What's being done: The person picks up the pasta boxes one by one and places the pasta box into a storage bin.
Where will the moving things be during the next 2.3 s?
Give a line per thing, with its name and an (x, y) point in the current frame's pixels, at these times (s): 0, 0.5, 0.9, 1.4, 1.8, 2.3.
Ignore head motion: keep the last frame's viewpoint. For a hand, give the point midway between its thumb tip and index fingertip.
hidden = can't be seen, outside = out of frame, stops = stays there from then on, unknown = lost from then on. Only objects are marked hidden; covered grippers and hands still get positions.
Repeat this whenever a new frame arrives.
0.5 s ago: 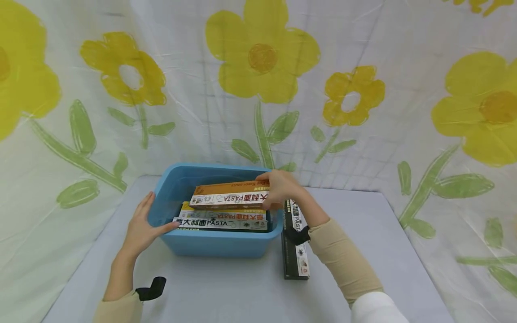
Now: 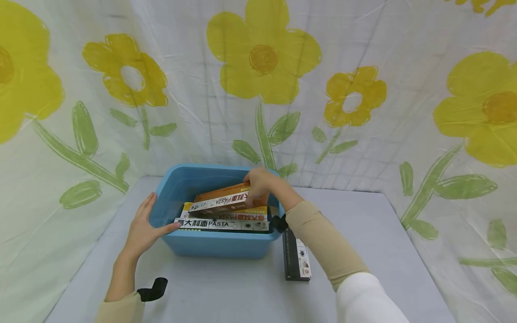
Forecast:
orange-brown pasta box: (226, 199) (221, 195) (217, 192) (217, 193) (217, 194) (225, 207)
right hand: (241, 193) (243, 191) (236, 188) (241, 184) (245, 188) (252, 175)

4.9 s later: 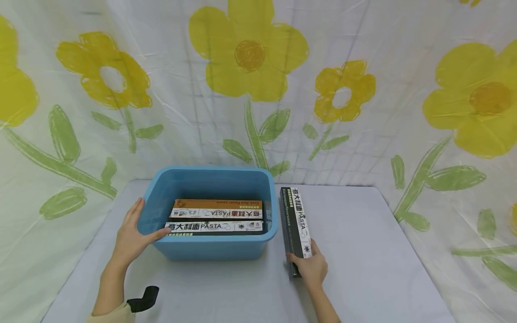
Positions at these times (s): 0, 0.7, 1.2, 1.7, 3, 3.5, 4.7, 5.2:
black and white pasta box: (296, 228) (313, 199) (275, 183) (240, 195) (212, 218) (209, 218) (211, 223) (211, 223)
right hand: (298, 247) (317, 219) (290, 201) (265, 201) (227, 215) (222, 215) (223, 208) (249, 185)

